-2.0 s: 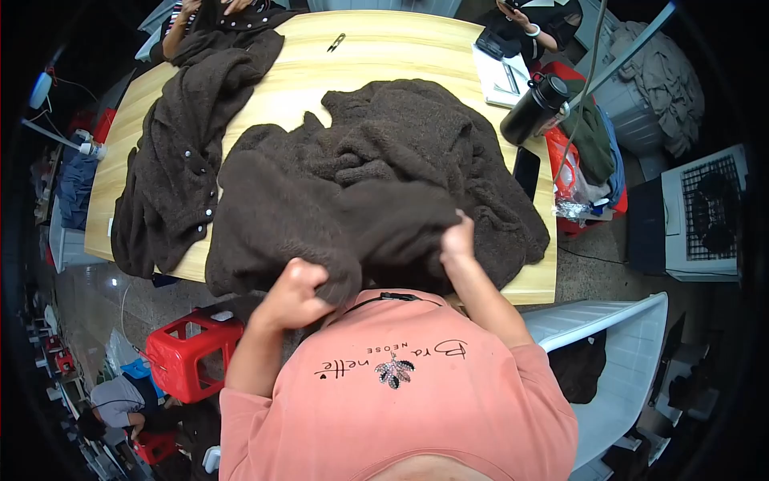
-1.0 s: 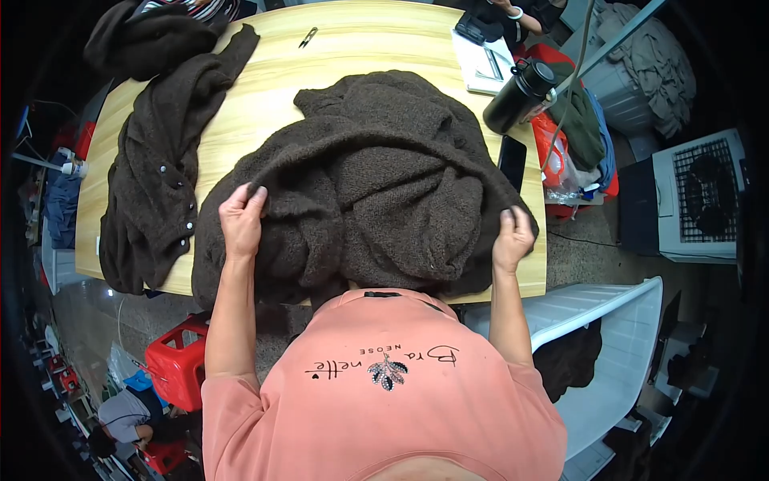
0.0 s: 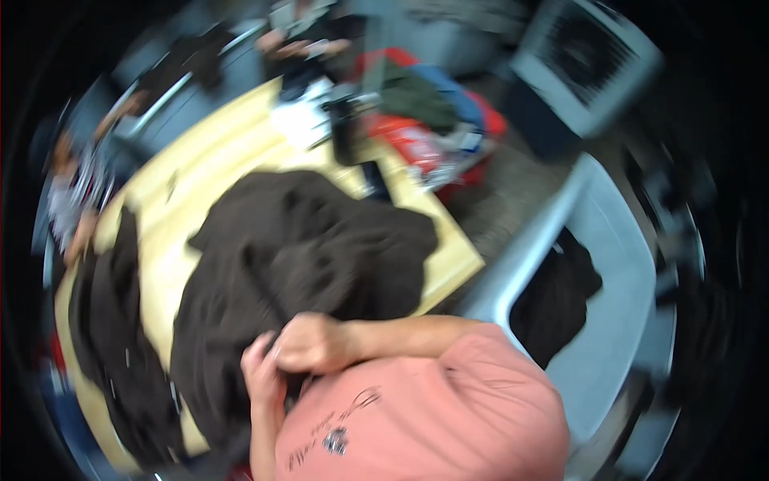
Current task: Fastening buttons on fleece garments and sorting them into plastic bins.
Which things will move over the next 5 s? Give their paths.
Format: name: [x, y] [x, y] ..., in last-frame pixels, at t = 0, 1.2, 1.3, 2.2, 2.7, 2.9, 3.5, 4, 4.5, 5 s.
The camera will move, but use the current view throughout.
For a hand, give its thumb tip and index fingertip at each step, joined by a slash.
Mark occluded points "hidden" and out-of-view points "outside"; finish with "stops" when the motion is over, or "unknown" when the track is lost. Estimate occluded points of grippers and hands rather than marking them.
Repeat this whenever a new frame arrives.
dark brown fleece cardigan with buttons: [282, 301] [319, 282] [307, 289] [286, 305] [284, 298] [278, 314] [285, 308] [275, 317] [269, 312] [266, 312]
left hand: [280, 348]/[283, 337] [283, 343]/[281, 331] [279, 344]/[286, 342] [295, 352]/[294, 353] [296, 357]/[297, 352] [287, 356]/[287, 358] [262, 349]/[261, 337] [278, 336]/[275, 329] [291, 334]/[296, 333] [292, 342]/[290, 332]
right hand: [293, 364]/[295, 363] [300, 349]/[297, 343] [294, 351]/[299, 345] [302, 356]/[306, 351] [297, 350]/[303, 347] [295, 360]/[298, 353] [342, 324]/[327, 309] [350, 359]/[330, 358] [311, 335]/[305, 333] [305, 330]/[295, 326]

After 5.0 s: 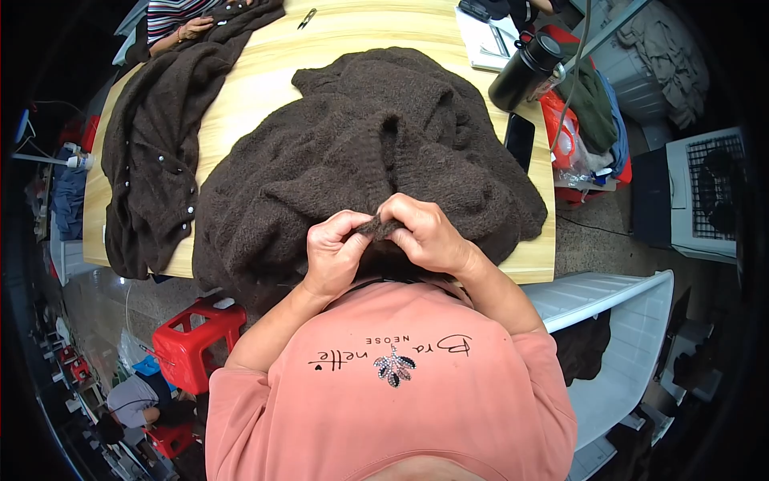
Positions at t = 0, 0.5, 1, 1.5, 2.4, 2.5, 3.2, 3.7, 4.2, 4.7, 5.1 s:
dark brown fleece cardigan with buttons: [367, 186] [364, 185] [365, 187] [370, 189] [378, 184] [380, 183] [363, 185] [379, 186] [388, 188] [400, 190] [398, 194]
left hand: [371, 233]/[378, 223] [358, 231]/[368, 221] [351, 235]/[365, 225] [368, 242]/[372, 234] [349, 224]/[356, 217] [352, 225]/[360, 219] [362, 220]/[361, 215] [384, 240]/[386, 238] [353, 212]/[359, 202] [365, 212]/[371, 206] [356, 178]/[360, 172]
right hand: [394, 230]/[389, 220] [390, 233]/[388, 228] [389, 233]/[385, 232] [393, 240]/[386, 233] [386, 229]/[379, 221] [388, 227]/[383, 218] [404, 227]/[394, 198] [388, 232]/[390, 231] [442, 249]/[446, 228] [491, 253]/[487, 238] [430, 268]/[422, 266]

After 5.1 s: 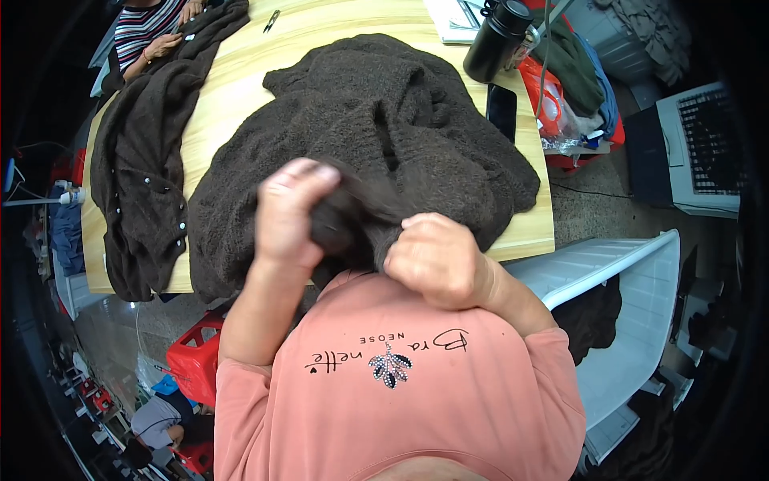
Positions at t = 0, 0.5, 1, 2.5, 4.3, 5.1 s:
dark brown fleece cardigan with buttons: [367, 180] [351, 152] [349, 161] [346, 172] [356, 174] [352, 183]
left hand: [323, 171]/[326, 165] [229, 119]/[223, 86] [381, 196]/[386, 194] [348, 205]/[355, 195] [328, 192]/[338, 179] [360, 210]/[369, 198]
right hand: [412, 252]/[401, 252] [483, 182]/[485, 166] [401, 211]/[398, 208] [394, 208]/[377, 197] [426, 214]/[445, 196] [443, 252]/[427, 235]

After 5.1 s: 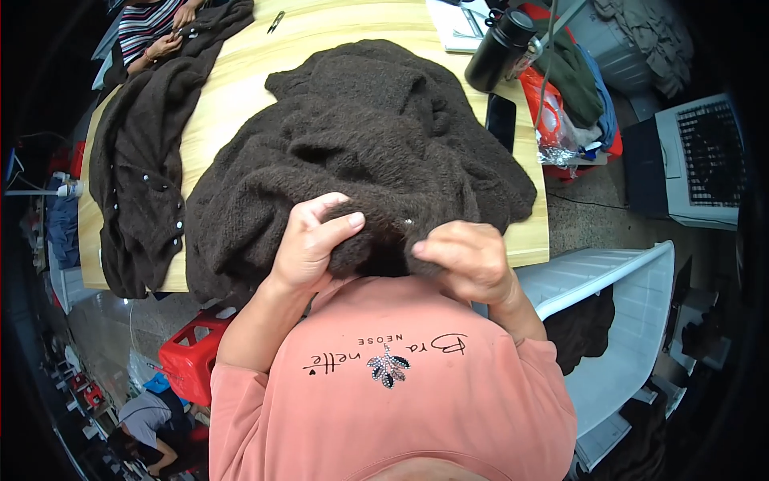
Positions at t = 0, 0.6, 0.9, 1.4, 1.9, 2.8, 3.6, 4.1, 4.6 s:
dark brown fleece cardigan with buttons: [351, 192] [341, 189] [340, 188] [338, 188] [338, 188] [348, 175] [354, 185] [359, 189] [360, 196]
left hand: [358, 220]/[367, 208] [373, 231]/[379, 219] [368, 230]/[374, 218] [365, 234]/[369, 223] [354, 231]/[360, 222] [364, 227]/[361, 225] [342, 205]/[350, 195] [342, 204]/[350, 198] [296, 254]/[296, 250]
right hand: [438, 263]/[423, 246] [390, 244]/[388, 237] [388, 237]/[384, 229] [392, 232]/[381, 227] [388, 233]/[378, 225] [412, 237]/[397, 211] [424, 223]/[438, 198] [437, 216]/[439, 187] [437, 273]/[437, 244]

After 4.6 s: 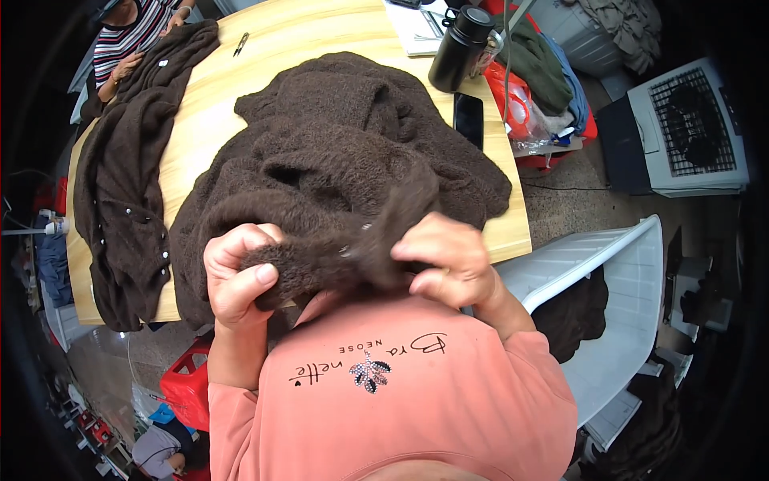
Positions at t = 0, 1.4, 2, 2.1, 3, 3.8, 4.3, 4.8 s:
dark brown fleece cardigan with buttons: [327, 210] [307, 202] [306, 204] [306, 203] [306, 206] [306, 208] [308, 215] [338, 217]
left hand: [269, 273]/[270, 269] [343, 236]/[351, 231] [331, 245]/[335, 233] [331, 245]/[335, 234] [331, 247]/[334, 240] [316, 248]/[321, 236] [355, 273]/[347, 280] [353, 242]/[354, 215]
right hand: [413, 278]/[410, 250] [367, 242]/[362, 238] [370, 234]/[345, 226] [371, 236]/[344, 223] [362, 244]/[356, 237] [373, 247]/[350, 220] [355, 246]/[351, 239] [416, 241]/[427, 238]

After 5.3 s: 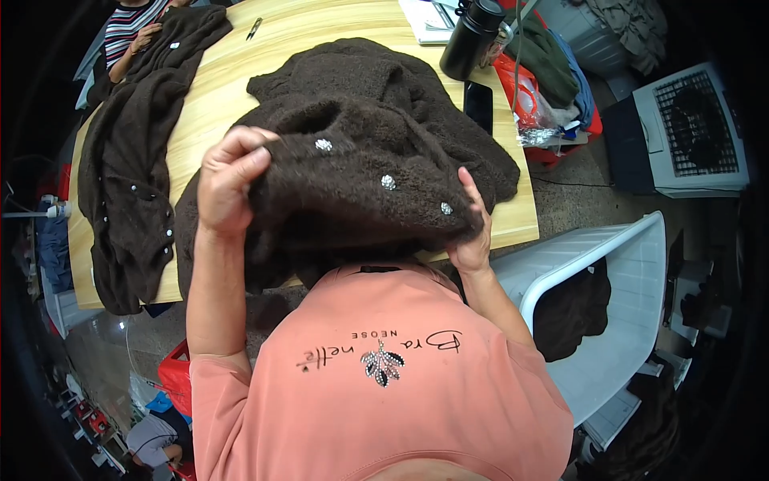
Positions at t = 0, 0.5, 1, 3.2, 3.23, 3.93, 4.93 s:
dark brown fleece cardigan with buttons: [361, 186] [358, 195] [351, 198] [586, 377] [587, 372] [569, 330] [569, 330]
left hand: [267, 159]/[267, 157] [309, 199]/[313, 196] [323, 184]/[321, 185] [605, 420]/[607, 414] [589, 414]/[591, 407] [508, 321]/[508, 312] [239, 239]/[223, 223]
right hand: [478, 206]/[456, 171] [461, 225]/[449, 186] [404, 240]/[434, 211] [533, 366]/[533, 359] [534, 366]/[533, 358] [525, 337]/[522, 327] [401, 232]/[398, 214]

